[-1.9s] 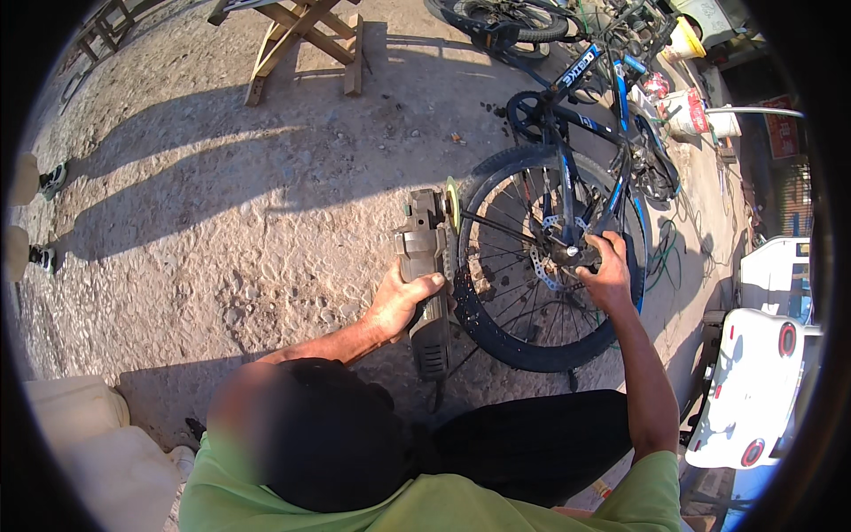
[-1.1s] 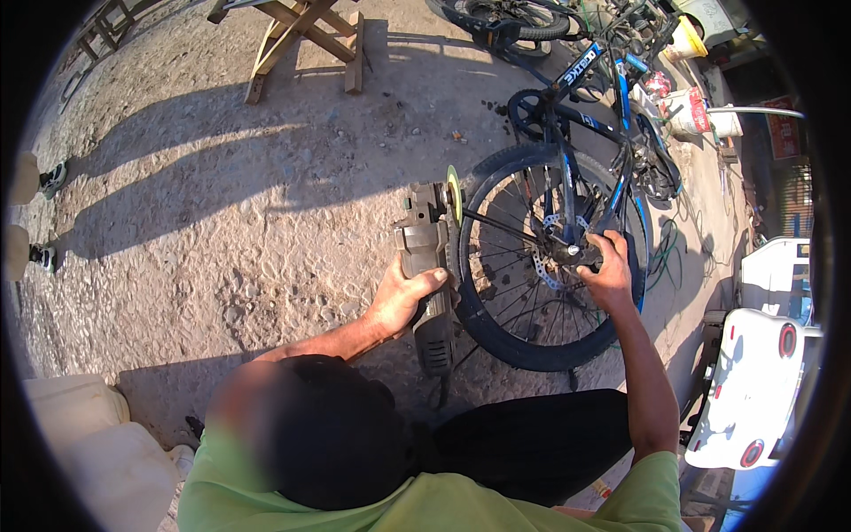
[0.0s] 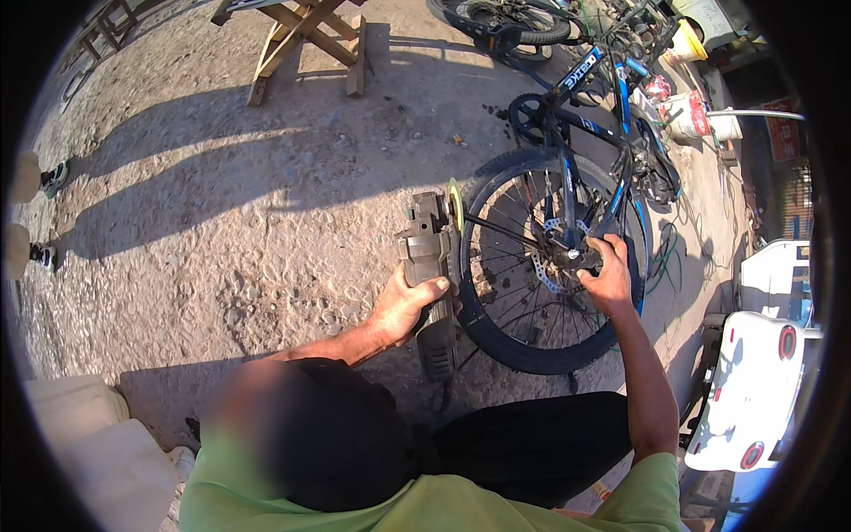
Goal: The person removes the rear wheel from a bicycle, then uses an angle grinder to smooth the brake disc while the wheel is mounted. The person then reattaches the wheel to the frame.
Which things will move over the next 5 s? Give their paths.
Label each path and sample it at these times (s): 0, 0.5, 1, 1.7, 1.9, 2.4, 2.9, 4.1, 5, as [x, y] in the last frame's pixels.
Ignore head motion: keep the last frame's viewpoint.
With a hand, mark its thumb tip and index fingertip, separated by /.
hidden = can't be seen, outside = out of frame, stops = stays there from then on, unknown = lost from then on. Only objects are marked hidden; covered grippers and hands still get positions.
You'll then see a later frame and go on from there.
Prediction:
right hand: [584, 275]/[593, 240] [583, 275]/[593, 240] [584, 275]/[593, 239] [586, 276]/[593, 241] [585, 276]/[592, 240] [585, 272]/[594, 238] [587, 271]/[595, 239] [586, 271]/[594, 239] [474, 335]/[492, 277]

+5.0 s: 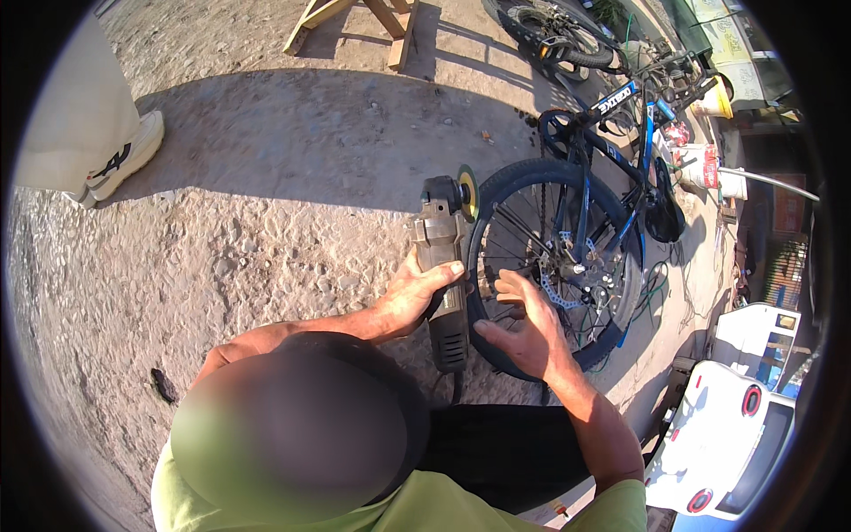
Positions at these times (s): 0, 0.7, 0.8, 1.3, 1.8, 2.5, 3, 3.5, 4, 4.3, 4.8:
grey angle grinder with green disc: [441, 259] [464, 262] [464, 264] [463, 264] [460, 263] [455, 258] [450, 253] [448, 250] stops
left hand: [459, 267]/[455, 251] [478, 284]/[470, 261] [477, 287]/[470, 265] [476, 285]/[480, 270] [474, 284]/[475, 267] [464, 280]/[467, 263] [464, 273]/[468, 260] [464, 271]/[465, 254] [461, 270]/[461, 256] [461, 269]/[460, 253] [463, 269]/[461, 248]
right hand: [480, 327]/[506, 274] [450, 339]/[479, 294] [453, 339]/[481, 296] [456, 336]/[479, 297] [450, 336]/[478, 294] [442, 332]/[475, 294] [437, 333]/[479, 279] [433, 325]/[469, 288] stops

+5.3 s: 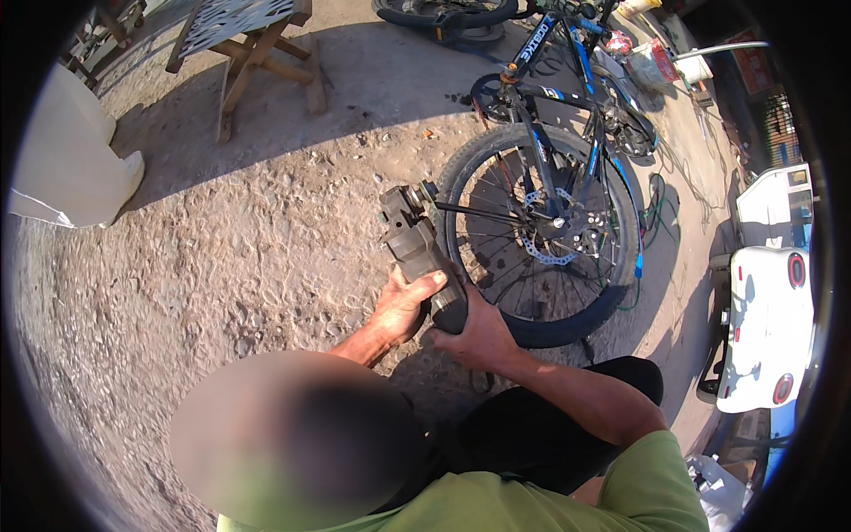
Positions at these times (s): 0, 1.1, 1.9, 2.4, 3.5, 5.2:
left hand: [441, 275]/[439, 257] [444, 273]/[445, 258] [445, 274]/[446, 256] [447, 275]/[450, 259] [438, 273]/[439, 255] [455, 272]/[459, 256]
right hand: [433, 332]/[459, 281] [438, 333]/[462, 288] [442, 332]/[466, 282] [438, 331]/[464, 285] [432, 335]/[458, 287] [451, 331]/[474, 288]

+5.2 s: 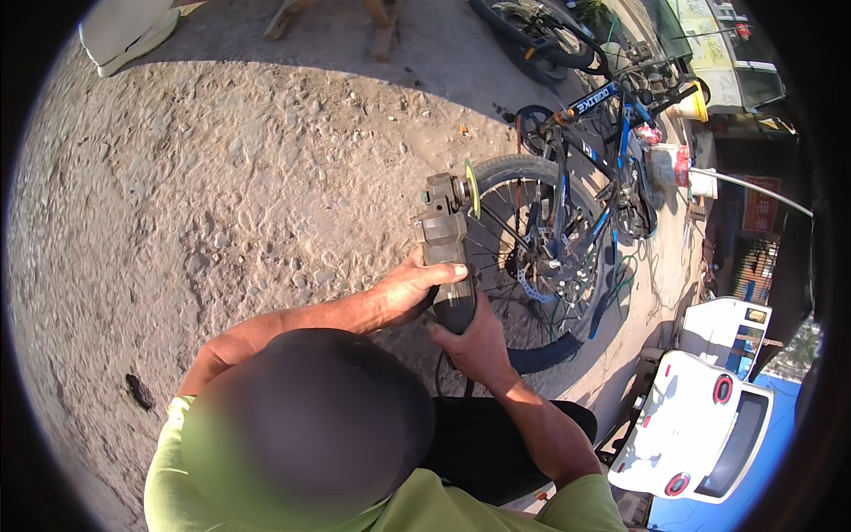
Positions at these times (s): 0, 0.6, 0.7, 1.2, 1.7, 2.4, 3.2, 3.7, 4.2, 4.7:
right hand: [432, 325]/[464, 292] [437, 326]/[471, 295] [437, 326]/[471, 296] [436, 326]/[472, 294] [436, 326]/[469, 296] [428, 325]/[462, 288] [426, 323]/[453, 292] [428, 324]/[456, 288] [431, 326]/[457, 289] [425, 332]/[447, 300]

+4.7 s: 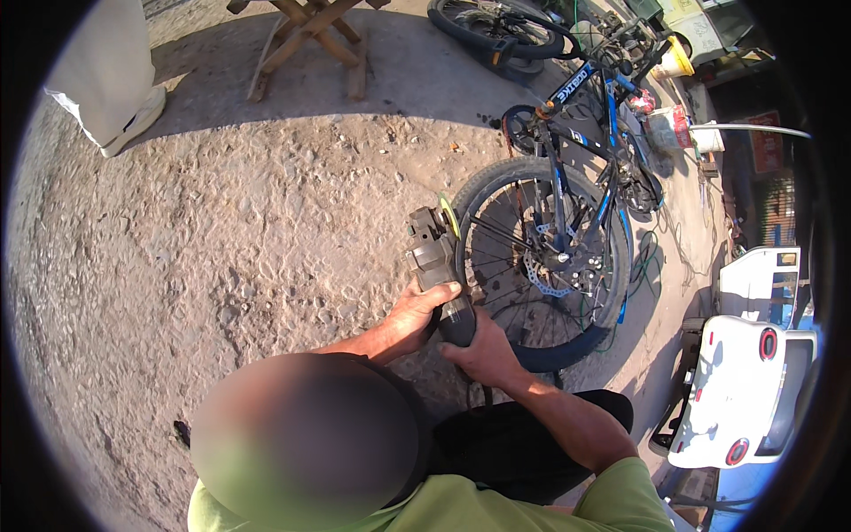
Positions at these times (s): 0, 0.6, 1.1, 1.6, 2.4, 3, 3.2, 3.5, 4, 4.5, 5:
right hand: [444, 346]/[463, 313] [455, 341]/[473, 304] [455, 341]/[475, 303] [461, 339]/[479, 303] [456, 344]/[473, 310] [449, 340]/[471, 304] stops

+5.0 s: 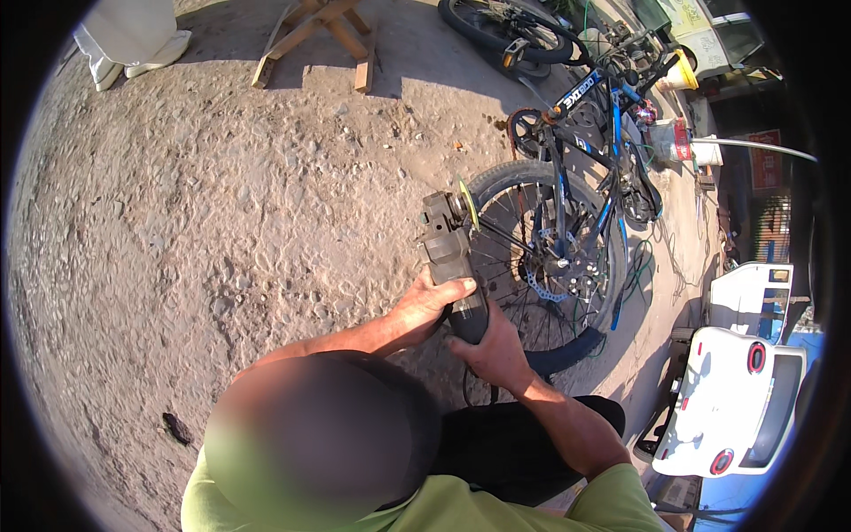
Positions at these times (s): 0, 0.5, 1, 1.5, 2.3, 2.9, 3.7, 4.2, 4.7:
grey angle grinder with green disc: [453, 266] [454, 268] [455, 266] [448, 273] [467, 272] [467, 274] [412, 255] [405, 253] [402, 252]
left hand: [469, 283]/[469, 268] [470, 283]/[469, 270] [472, 282]/[470, 272] [464, 286]/[462, 270] [484, 283]/[482, 271] [486, 285]/[487, 278] [430, 264]/[420, 244] [427, 271]/[415, 243] [427, 271]/[415, 237]
right hand: [451, 339]/[476, 301] [452, 340]/[474, 305] [453, 341]/[476, 303] [449, 345]/[468, 306] [470, 346]/[486, 306] [473, 345]/[489, 306] [450, 376]/[461, 330] [470, 398]/[469, 352] [469, 401]/[467, 354]

